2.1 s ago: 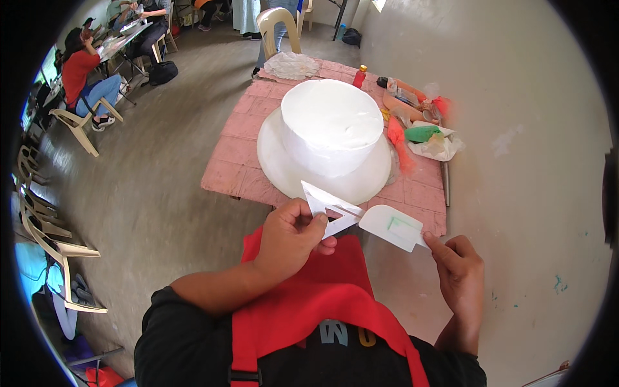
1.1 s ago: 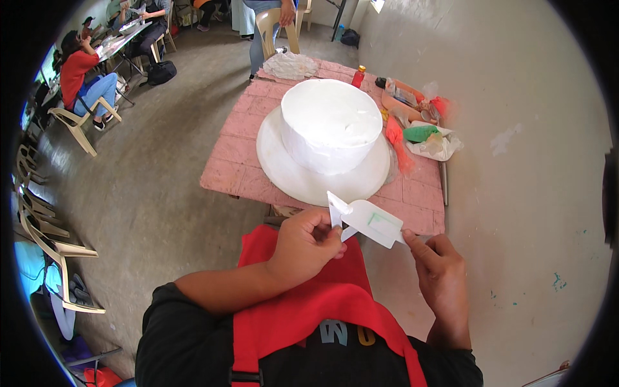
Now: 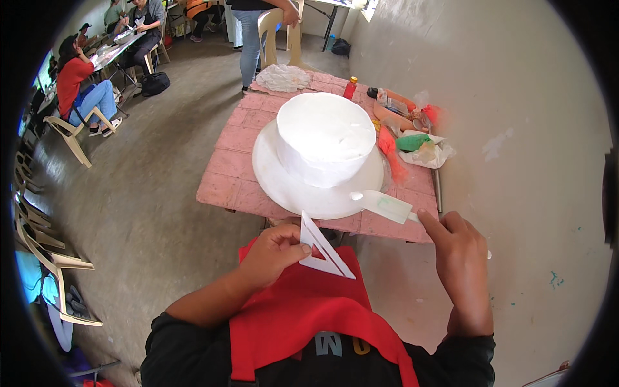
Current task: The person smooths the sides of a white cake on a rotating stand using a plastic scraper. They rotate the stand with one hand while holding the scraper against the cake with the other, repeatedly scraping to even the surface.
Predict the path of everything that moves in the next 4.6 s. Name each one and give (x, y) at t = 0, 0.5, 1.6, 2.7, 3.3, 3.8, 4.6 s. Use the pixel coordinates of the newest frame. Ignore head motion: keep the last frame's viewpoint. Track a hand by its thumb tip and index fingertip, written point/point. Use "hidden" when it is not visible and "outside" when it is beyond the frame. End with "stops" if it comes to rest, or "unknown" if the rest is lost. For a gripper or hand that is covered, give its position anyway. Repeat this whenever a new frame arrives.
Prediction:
white triangular plastic scraper: (321, 252) (320, 244) (320, 241) stops
white plastic spatula: (416, 218) (400, 202) (398, 193) (408, 156) (408, 154) (408, 155) (409, 162)
right hand: (442, 237)/(428, 216) (430, 220)/(413, 197) (424, 206)/(411, 191) (428, 157)/(422, 160) (428, 153)/(419, 155) (427, 155)/(421, 156) (432, 160)/(423, 163)

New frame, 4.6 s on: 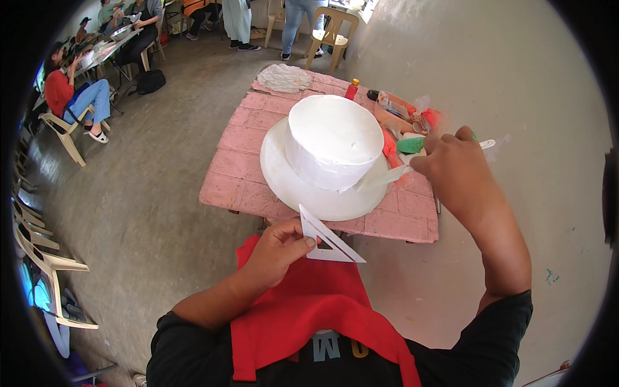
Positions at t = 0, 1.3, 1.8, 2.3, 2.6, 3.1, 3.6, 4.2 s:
white triangular plastic scraper: (325, 241) (334, 243) (334, 244) (332, 244) (331, 244) (329, 244) (328, 248) (353, 248)
white plastic spatula: (415, 165) (403, 171) (400, 176) (399, 181) (411, 173) (413, 160) (428, 157) (438, 230)
left hand: (313, 242)/(319, 239) (321, 241)/(327, 239) (321, 243)/(328, 239) (318, 245)/(323, 241) (319, 243)/(325, 240) (317, 243)/(323, 239) (313, 248)/(322, 239) (339, 246)/(345, 243)
right hand: (437, 164)/(429, 167) (431, 175)/(430, 179) (428, 180)/(424, 182) (425, 188)/(421, 185) (434, 175)/(432, 177) (429, 158)/(428, 164) (446, 158)/(441, 161) (450, 237)/(445, 227)

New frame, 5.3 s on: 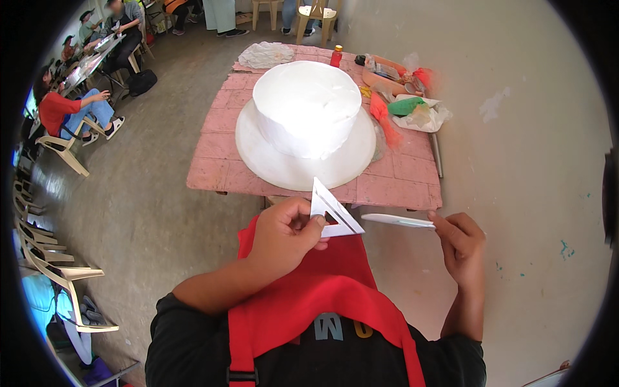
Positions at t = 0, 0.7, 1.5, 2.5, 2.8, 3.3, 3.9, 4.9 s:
white triangular plastic scraper: (331, 214) (325, 206) (337, 226) (329, 226) (336, 227) (340, 236) (338, 244) (334, 237)
white plastic spatula: (426, 224) (381, 243) (387, 242) (389, 271) (383, 269) (385, 263) (451, 197) (405, 166)
left hand: (322, 220)/(321, 219) (316, 221)/(310, 222) (332, 233)/(330, 231) (336, 218)/(338, 226) (336, 210)/(342, 217) (339, 213)/(343, 224) (333, 222)/(339, 232) (320, 233)/(326, 224)
right hand: (443, 233)/(432, 213) (399, 261)/(389, 245) (399, 259)/(395, 242) (400, 284)/(393, 266) (395, 285)/(387, 266) (392, 281)/(385, 259) (444, 222)/(450, 198) (420, 177)/(415, 162)

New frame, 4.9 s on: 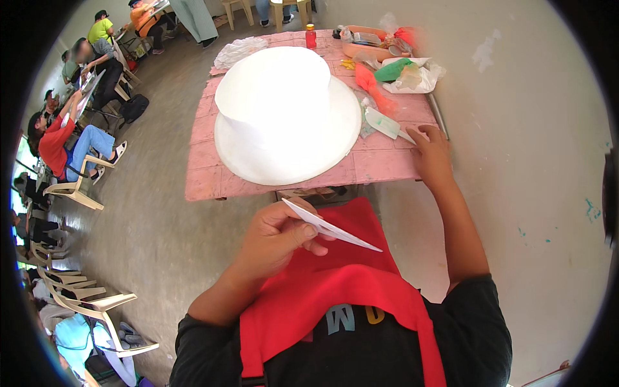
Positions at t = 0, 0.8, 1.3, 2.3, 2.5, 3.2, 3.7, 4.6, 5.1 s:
white triangular plastic scraper: (327, 227) (361, 209) (444, 137) (352, 86) (349, 86) (344, 93) (341, 96) (339, 105) (337, 111)
white plastic spatula: (400, 134) (419, 143) stops
left hand: (311, 226)/(317, 215) (356, 225)/(351, 219) (226, 171)/(245, 160) (246, 168)/(251, 151) (246, 170)/(252, 152) (249, 172)/(254, 153) (250, 174)/(253, 154) (265, 182)/(270, 159) (274, 183)/(276, 160)
right hand: (421, 142)/(412, 127) (366, 218)/(363, 208) (446, 153)/(442, 143) (360, 104)/(363, 101) (359, 106)/(362, 102) (354, 111)/(357, 104) (351, 116)/(354, 109) (349, 126)/(353, 121) (347, 132)/(352, 126)

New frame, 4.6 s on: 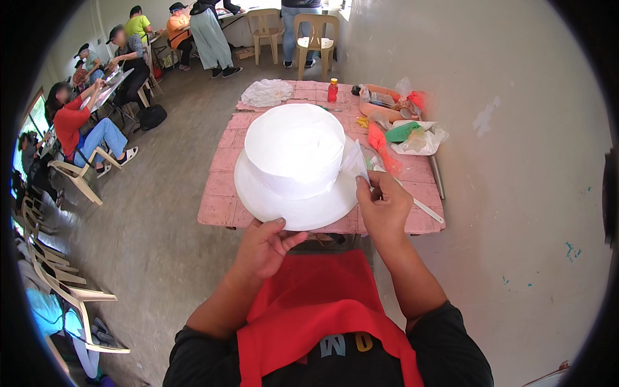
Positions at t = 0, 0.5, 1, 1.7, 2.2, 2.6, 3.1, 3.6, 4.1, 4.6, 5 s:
white triangular plastic scraper: (355, 163) (353, 167) (354, 173) (359, 179) (369, 161) (364, 162) (360, 168) (359, 172) (360, 175) (362, 178) (361, 180)
left hand: (281, 219)/(286, 200) (289, 222)/(292, 202) (304, 225)/(308, 211) (328, 230)/(335, 220) (248, 214)/(266, 203) (262, 220)/(268, 200) (275, 228)/(279, 206) (290, 236)/(293, 212) (305, 234)/(306, 211) (317, 231)/(314, 207) (326, 229)/(327, 214)
right hand: (361, 181)/(365, 178) (359, 186)/(363, 182) (359, 193)/(364, 187) (364, 201)/(370, 196) (372, 176)/(377, 174) (368, 179)/(372, 175) (364, 187)/(370, 183) (363, 192)/(370, 187) (364, 195)/(370, 189) (364, 198)/(370, 193) (364, 200)/(370, 197)

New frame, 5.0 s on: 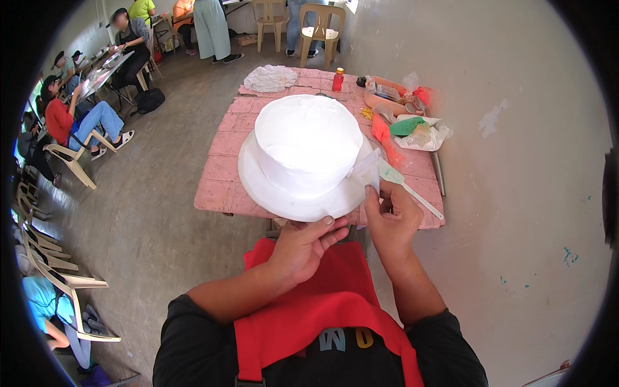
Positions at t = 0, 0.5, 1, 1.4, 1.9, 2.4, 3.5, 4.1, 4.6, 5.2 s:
white triangular plastic scraper: (368, 170) (388, 173) (388, 146) (367, 163) (363, 166) (359, 171) (357, 180) (357, 181) (357, 183) (371, 181)
left hand: (329, 218)/(331, 204) (332, 222)/(343, 212) (265, 196)/(279, 187) (241, 174)/(252, 166) (238, 166)/(252, 159) (238, 167)/(251, 160) (250, 192)/(254, 180) (267, 208)/(266, 185) (283, 216)/(279, 187) (281, 211)/(286, 193)
right hand: (369, 191)/(375, 188) (389, 191)/(395, 188) (394, 156)/(396, 150) (383, 165)/(378, 151) (376, 167)/(370, 151) (372, 170)/(364, 156) (367, 178)/(366, 163) (368, 179)/(367, 164) (371, 181)/(368, 167) (384, 180)/(383, 166)

